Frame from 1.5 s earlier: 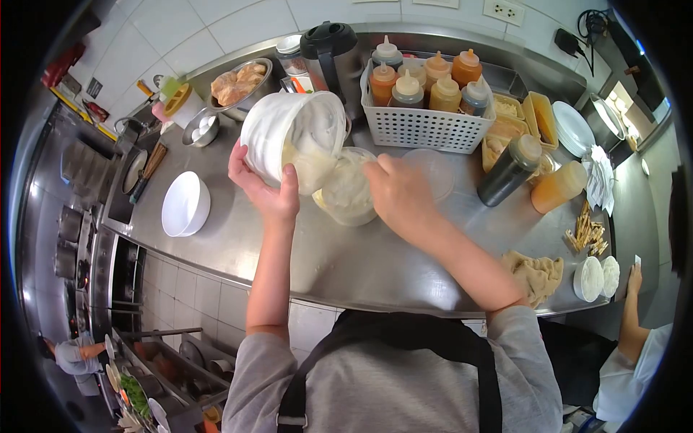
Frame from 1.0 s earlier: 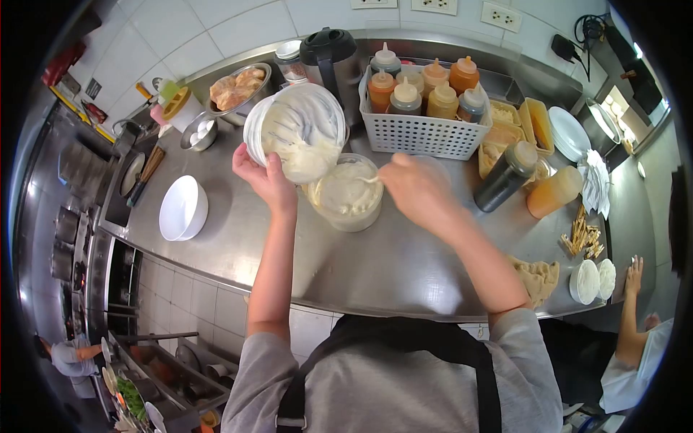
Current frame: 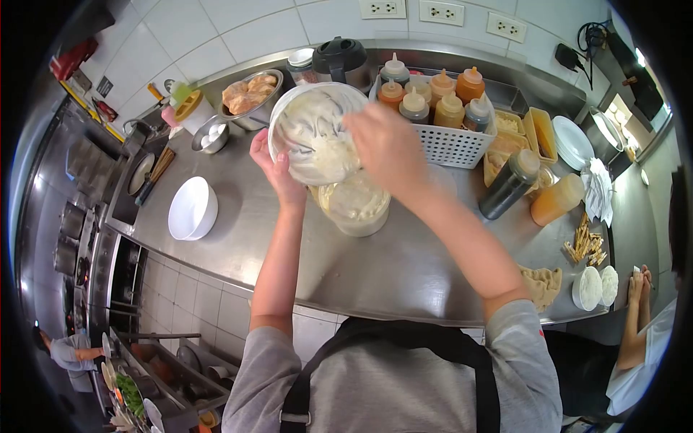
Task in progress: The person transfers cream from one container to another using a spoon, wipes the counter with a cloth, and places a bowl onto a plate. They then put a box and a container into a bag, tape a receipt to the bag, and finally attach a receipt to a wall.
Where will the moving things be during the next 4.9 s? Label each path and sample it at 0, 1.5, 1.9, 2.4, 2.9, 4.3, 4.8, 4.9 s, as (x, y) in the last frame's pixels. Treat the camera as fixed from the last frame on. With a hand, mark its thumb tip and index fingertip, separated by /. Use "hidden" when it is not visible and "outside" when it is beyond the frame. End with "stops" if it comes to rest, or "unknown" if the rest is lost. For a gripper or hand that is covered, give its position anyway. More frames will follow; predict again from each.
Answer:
translucent plastic cream tub: (318, 132) (330, 127) (321, 121) (323, 116) (309, 125) (330, 125) (336, 129) (332, 132)
small spoon: (340, 127) hidden (342, 110) (325, 105) (304, 106) (303, 139) (323, 163) (334, 155)
left hand: (282, 147)/(265, 127) (290, 144)/(272, 123) (297, 140)/(269, 128) (292, 142)/(270, 126) (269, 147)/(281, 119) (277, 141)/(286, 120) (272, 139)/(277, 123) (290, 151)/(278, 122)
right hand: (353, 128)/(350, 124) (350, 135)/(348, 135) (356, 115)/(365, 120) (330, 111)/(343, 118) (325, 139)/(323, 134) (339, 166)/(334, 157) (352, 176)/(347, 171) (359, 174)/(356, 170)

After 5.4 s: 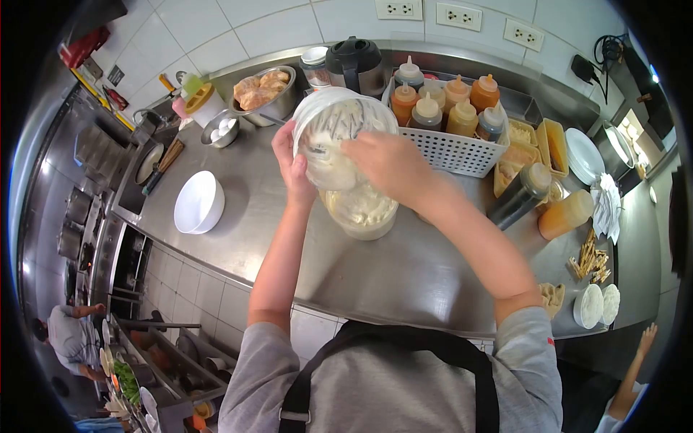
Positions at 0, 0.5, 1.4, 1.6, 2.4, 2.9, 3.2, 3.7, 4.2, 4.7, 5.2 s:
small spoon: (334, 144) (342, 130) (343, 118) (351, 139) (341, 118) (333, 126) (350, 104) (373, 145) (386, 172) (387, 187) (376, 162)
left hand: (299, 152)/(287, 120) (302, 151)/(291, 118) (293, 150)/(282, 118) (292, 148)/(282, 116) (289, 131)/(282, 112) (283, 130)/(278, 112) (299, 135)/(284, 113) (314, 173)/(291, 131) (330, 182)/(301, 140) (330, 187)/(298, 144) (319, 173)/(290, 136)
right hand: (359, 157)/(355, 151) (365, 145)/(365, 142) (370, 141)/(369, 139) (371, 144)/(371, 142) (362, 141)/(360, 136) (357, 145)/(359, 143) (367, 119)/(363, 112) (390, 151)/(389, 146) (408, 172)/(405, 166) (411, 186)/(405, 183) (403, 162)/(399, 159)

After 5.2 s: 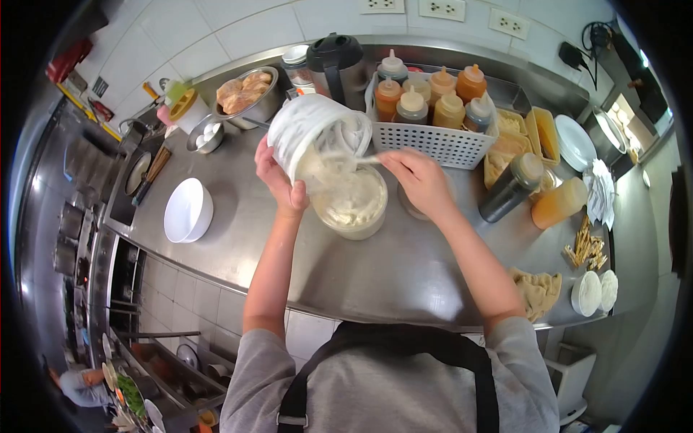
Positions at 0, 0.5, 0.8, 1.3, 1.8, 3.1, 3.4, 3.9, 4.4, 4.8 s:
translucent plastic cream tub: (318, 139) (323, 141) (318, 142) (312, 137) (306, 141) (328, 137) (330, 131) (314, 130) (324, 129) (270, 139)
small spoon: (361, 160) (358, 167) (375, 189) (368, 174) (380, 184) (354, 166) (376, 181) (374, 183) (358, 122) (364, 194)
left hand: (302, 176)/(271, 140) (297, 184)/(265, 146) (299, 178)/(268, 146) (293, 174)/(259, 142) (302, 185)/(257, 154) (288, 178)/(267, 143) (300, 170)/(272, 136) (290, 161)/(262, 133) (318, 158)/(274, 125) (257, 167)/(221, 154)
right hand: (388, 159)/(385, 156) (377, 162)/(375, 159) (398, 181)/(393, 181) (394, 174)/(390, 170) (400, 181)/(400, 182) (373, 161)/(371, 160) (397, 174)/(390, 177) (401, 175)/(398, 172) (370, 126)/(373, 120) (379, 192)/(379, 189)

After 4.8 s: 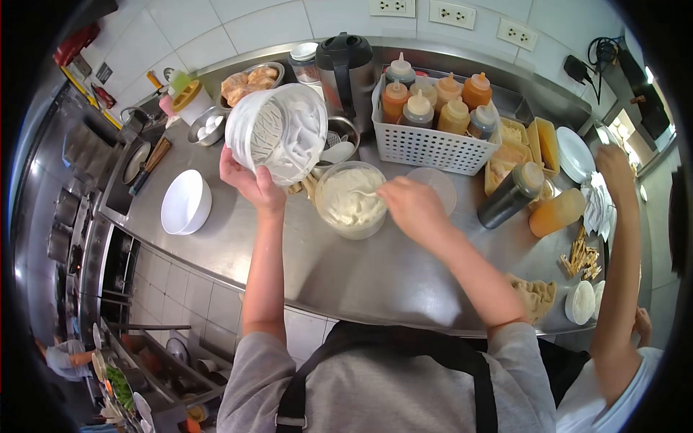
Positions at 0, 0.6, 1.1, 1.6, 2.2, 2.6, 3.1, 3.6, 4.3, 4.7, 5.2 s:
translucent plastic cream tub: (277, 133) (243, 218) (218, 299) outside outside stops
left hand: (263, 161)/(226, 145) (211, 245)/(218, 222) (192, 345)/(200, 328) outside (202, 343)/(206, 345) (145, 291)/(150, 292) (107, 188)/(105, 185) (131, 161)/(135, 161) (144, 167)/(144, 166) (142, 173)/(144, 171) (151, 162)/(151, 161)
right hand: (383, 193)/(383, 190) (412, 208)/(437, 163) (392, 247)/(407, 215) (191, 334)/(179, 318) (148, 301)/(140, 290) (116, 205)/(119, 196) (121, 158)/(120, 167) (138, 160)/(137, 160) (138, 164)/(140, 163) (142, 170)/(145, 168) (134, 159)/(138, 158)

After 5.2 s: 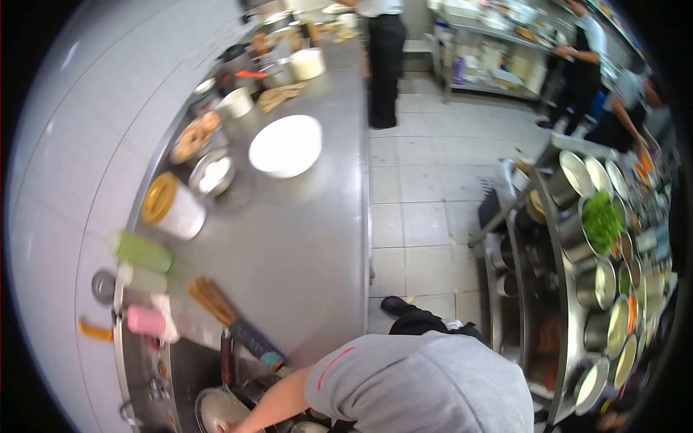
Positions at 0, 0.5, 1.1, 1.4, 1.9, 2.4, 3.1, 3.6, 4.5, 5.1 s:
white plate: hidden hidden hidden hidden hidden (281, 32) (281, 32) (281, 32) (280, 29) outside
left hand: (232, 407)/(232, 411) (255, 430)/outside outside (320, 359)/(316, 354) (440, 102)/(446, 119) (429, 115)/(421, 116) (379, 95)/(380, 104) (373, 103)/(375, 108) (345, 20)/(344, 25) (307, 0)/(304, 6)
right hand: outside/(223, 428) (242, 417)/(241, 416) outside (324, 366)/(336, 362) (436, 119)/(434, 123) (474, 127)/(479, 124) (410, 84)/(418, 89) (362, 8)/(357, 13) (283, 32)/(281, 31) outside

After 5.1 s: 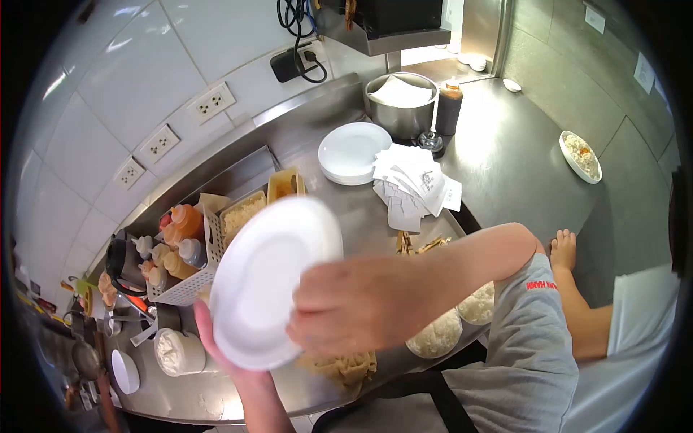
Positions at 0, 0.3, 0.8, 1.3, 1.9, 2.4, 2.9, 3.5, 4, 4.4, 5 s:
white plate: (276, 281) (230, 347) (209, 367) (222, 361) outside outside outside (107, 423) (97, 400) (94, 405) (94, 405)
white paper napkin: (401, 92) (401, 92) (411, 91) (343, 193) (213, 417) outside outside (125, 414) (117, 377) (119, 377) hidden
white bowl: (126, 371) (126, 371) (126, 371) (126, 371) (126, 371) (126, 371) (126, 371) (117, 365) (98, 357) (93, 358) (111, 374)
left hand: (192, 305)/(235, 270) (201, 398)/(198, 376) (195, 422)/(196, 406) (213, 411)/(208, 397) outside/(210, 416) outside outside (125, 425)/(122, 419) (123, 389)/(116, 384) (123, 380)/(121, 375) (134, 388)/(124, 380)
right hand: (335, 317)/(308, 312) (360, 87)/(364, 86) (373, 95)/(380, 94) (348, 75)/(348, 73) outside outside (122, 377)/(123, 358) (121, 362)/(123, 359) (105, 359)/(108, 350) (98, 359)/(101, 350) (113, 372)/(115, 364)

